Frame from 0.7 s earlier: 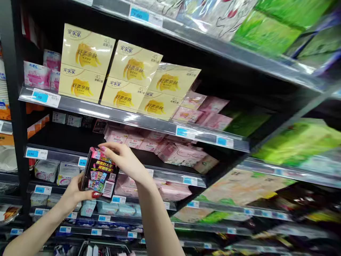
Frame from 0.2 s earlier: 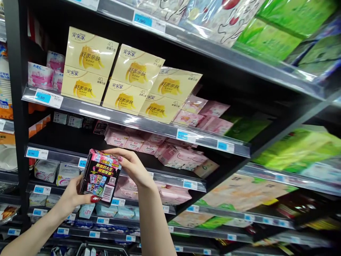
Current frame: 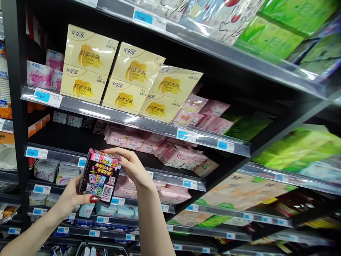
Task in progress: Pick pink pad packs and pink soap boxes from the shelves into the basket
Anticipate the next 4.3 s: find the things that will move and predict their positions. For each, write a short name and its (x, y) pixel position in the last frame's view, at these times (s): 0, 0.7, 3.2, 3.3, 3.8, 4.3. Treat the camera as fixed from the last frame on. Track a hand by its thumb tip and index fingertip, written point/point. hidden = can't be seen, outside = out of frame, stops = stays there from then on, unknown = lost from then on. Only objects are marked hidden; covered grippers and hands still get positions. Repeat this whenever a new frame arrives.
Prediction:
pink and black Kuromi pad pack: (100, 177) (89, 190) (92, 181) (92, 181) (92, 180) (95, 175)
right hand: (115, 156)/(104, 152) (108, 180)/(87, 156) (91, 160)/(89, 167) (91, 159)/(90, 167) unknown

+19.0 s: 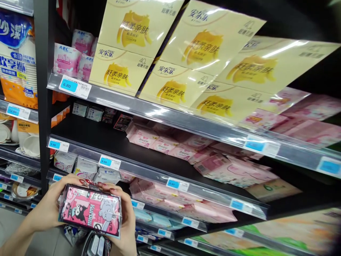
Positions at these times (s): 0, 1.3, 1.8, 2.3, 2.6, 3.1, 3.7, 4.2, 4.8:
pink and black Kuromi pad pack: (91, 210) (92, 190) (94, 193) (90, 194) (95, 188) (86, 201) (85, 190) (81, 193) (111, 199)
left hand: (78, 221)/(79, 186) (80, 212)/(70, 161) (95, 212)/(67, 188) (92, 212)/(63, 186) (90, 217)/(84, 171) (80, 211)/(90, 175) (65, 182)/(99, 206) (68, 192)/(93, 206) (90, 223)/(99, 185)
right hand: (103, 231)/(110, 192) (103, 218)/(114, 171) (121, 203)/(99, 158) (115, 206)/(96, 158) (90, 215)/(103, 161) (73, 232)/(97, 177) (103, 182)/(95, 158) (105, 187)/(93, 162) (123, 188)/(120, 166)

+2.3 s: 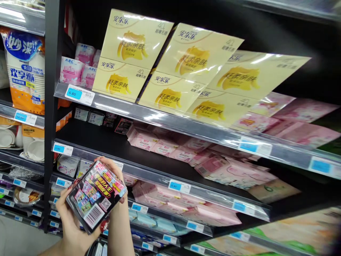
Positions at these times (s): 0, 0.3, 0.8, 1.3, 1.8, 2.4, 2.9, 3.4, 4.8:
pink and black Kuromi pad pack: (96, 196) (101, 190) (93, 202) (91, 192) (88, 194) (117, 201) (108, 199) (102, 197) (105, 199)
left hand: (98, 214)/(70, 189) (97, 218)/(89, 174) (88, 212)/(95, 177) (72, 184)/(105, 208) (75, 194)/(100, 208) (98, 223)/(104, 188) (104, 216)/(102, 195) (92, 206)/(95, 194) (101, 227)/(92, 191)
right hand: (121, 207)/(101, 161) (98, 215)/(108, 163) (83, 232)/(103, 178) (109, 183)/(100, 161) (111, 188)/(98, 164) (128, 190)/(123, 169) (119, 188)/(115, 171) (124, 193)/(111, 172) (129, 212)/(111, 169)

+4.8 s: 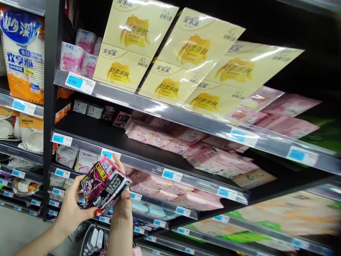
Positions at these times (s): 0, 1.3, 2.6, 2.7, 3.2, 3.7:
pink and black Kuromi pad pack: (104, 184) (110, 192) (101, 178) stops
left hand: (100, 209)/(91, 178) (85, 197)/(108, 198) (92, 193)/(90, 175) (92, 193)/(90, 175) (93, 194)/(86, 172) (92, 195)/(81, 171)
right hand: (127, 193)/(110, 158) (125, 178)/(110, 156) (115, 174)/(106, 155) (116, 175)/(106, 154) (117, 178)/(110, 154) (115, 179)/(111, 157)

